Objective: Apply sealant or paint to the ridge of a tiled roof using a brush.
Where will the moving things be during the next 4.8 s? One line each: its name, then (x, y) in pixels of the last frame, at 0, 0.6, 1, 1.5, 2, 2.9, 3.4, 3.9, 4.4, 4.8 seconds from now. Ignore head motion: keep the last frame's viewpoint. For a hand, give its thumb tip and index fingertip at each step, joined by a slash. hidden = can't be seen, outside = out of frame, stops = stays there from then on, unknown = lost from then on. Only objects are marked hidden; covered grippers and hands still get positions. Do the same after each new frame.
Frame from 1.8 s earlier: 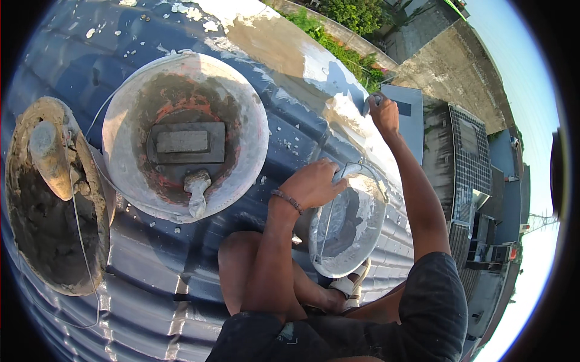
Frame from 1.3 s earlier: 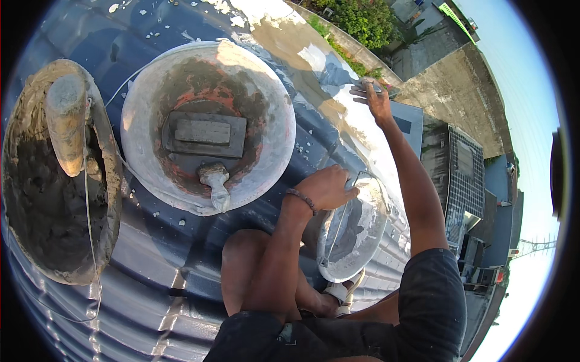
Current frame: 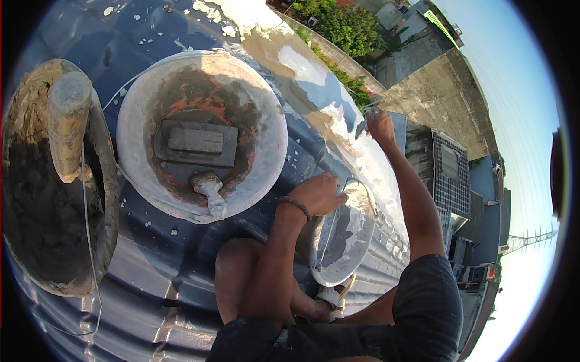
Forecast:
paint brush coated in grey sealant: (367, 119) (308, 74) (346, 122) (349, 132) (345, 130) (350, 139) (352, 133) (372, 154) (354, 147) (370, 172)
right hand: (364, 112)/(366, 117) (319, 73)/(312, 77) (352, 126)/(351, 120) (357, 138)/(355, 131) (349, 140)/(351, 133) (359, 145)/(357, 139) (356, 137)/(354, 132) (372, 156)/(376, 153) (365, 153)/(360, 151) (373, 171)/(375, 170)

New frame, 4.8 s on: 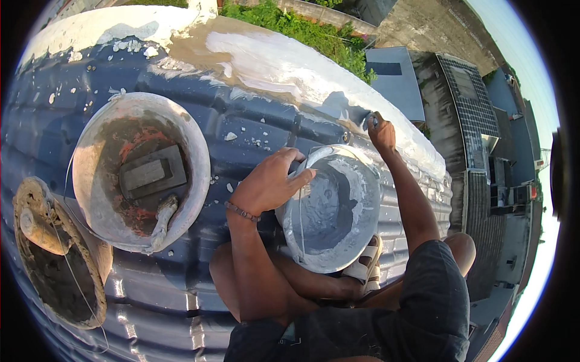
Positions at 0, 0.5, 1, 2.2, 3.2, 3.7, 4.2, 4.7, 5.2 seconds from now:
paint brush coated in grey sealant: (367, 121) (376, 129) (275, 31) (303, 37) (356, 198) (368, 95) (250, 20) (231, 3) (294, 34)
left hand: (313, 173)/(298, 159) (313, 173)/(297, 159) (312, 174)/(299, 159) (315, 174)/(300, 158) (316, 158)/(298, 142) (308, 149)/(303, 150) (323, 174)/(304, 154) (327, 171)/(313, 154) (327, 171)/(313, 153)
right hand: (370, 119)/(372, 117) (383, 130)/(383, 127) (275, 19)/(282, 22) (329, 22)/(322, 28) (374, 192)/(369, 197) (402, 90)/(393, 93) (274, 7)/(268, 14) (225, 3)/(241, 1) (305, 15)/(306, 22)

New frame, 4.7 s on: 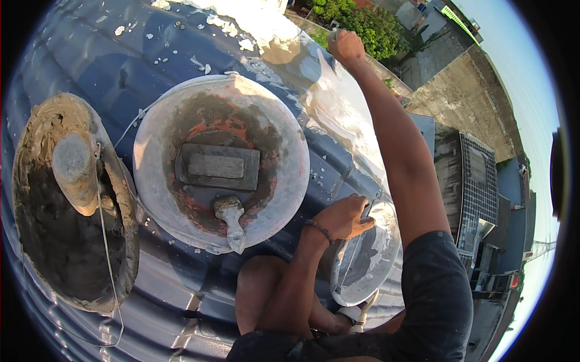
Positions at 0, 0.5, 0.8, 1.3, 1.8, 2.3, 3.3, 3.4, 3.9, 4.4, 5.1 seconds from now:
paint brush coated in grey sealant: (333, 38) (369, 90) (343, 73) (314, 72) (266, 39) (355, 112) (324, 88) (340, 68) (277, 44) (324, 44) (299, 31)
right hand: (329, 36)/(340, 40) (386, 78)/(383, 83) (341, 67)/(349, 67) (318, 71)/(316, 68) (268, 49)/(270, 42) (354, 103)/(356, 101) (329, 82)/(328, 79) (350, 70)/(345, 69) (284, 49)/(291, 44) (328, 37)/(332, 38) (298, 27)/(308, 27)

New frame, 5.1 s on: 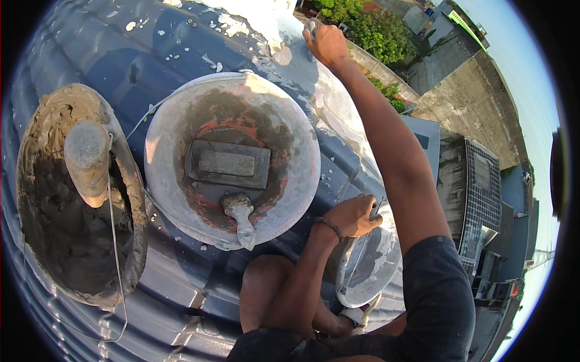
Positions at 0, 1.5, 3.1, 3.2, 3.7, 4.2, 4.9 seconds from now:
paint brush coated in grey sealant: (310, 33) hidden (306, 87) (317, 69) (290, 57) (297, 40) (318, 51)
left hand: (379, 219)/(369, 203) (382, 207)/(383, 191) (378, 218)/(372, 200) stops

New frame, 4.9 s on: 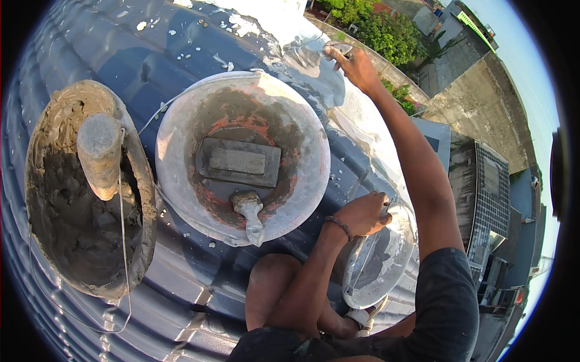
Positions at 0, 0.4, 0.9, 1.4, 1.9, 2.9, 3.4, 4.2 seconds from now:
paint brush coated in grey sealant: (328, 52) (374, 109) (379, 114) (413, 144) (406, 167) (406, 131) (396, 154) (396, 115)
right hand: (330, 52)/(335, 58) (375, 101)/(380, 100) (382, 108)/(380, 112) (418, 140)/(418, 141) (405, 160)/(407, 158) (412, 139)/(408, 135) (402, 161)/(401, 155) (398, 116)/(402, 116)

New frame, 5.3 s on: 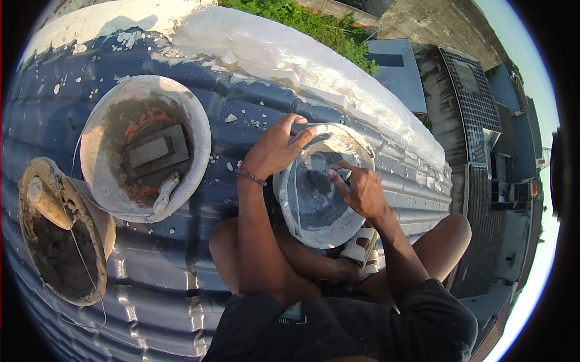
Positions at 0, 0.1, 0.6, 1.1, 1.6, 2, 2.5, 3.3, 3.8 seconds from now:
paint brush coated in grey sealant: (330, 177) (320, 183) (376, 145) (260, 43) (251, 41) (281, 39) (297, 59) (313, 79) (309, 70)
right hand: (337, 171)/(342, 167) (329, 175)/(334, 172) (402, 123)/(394, 130) (265, 35)/(271, 36) (256, 35)/(260, 33) (283, 39)/(287, 37) (306, 51)/(311, 52) (320, 77)/(321, 71) (309, 69)/(309, 63)

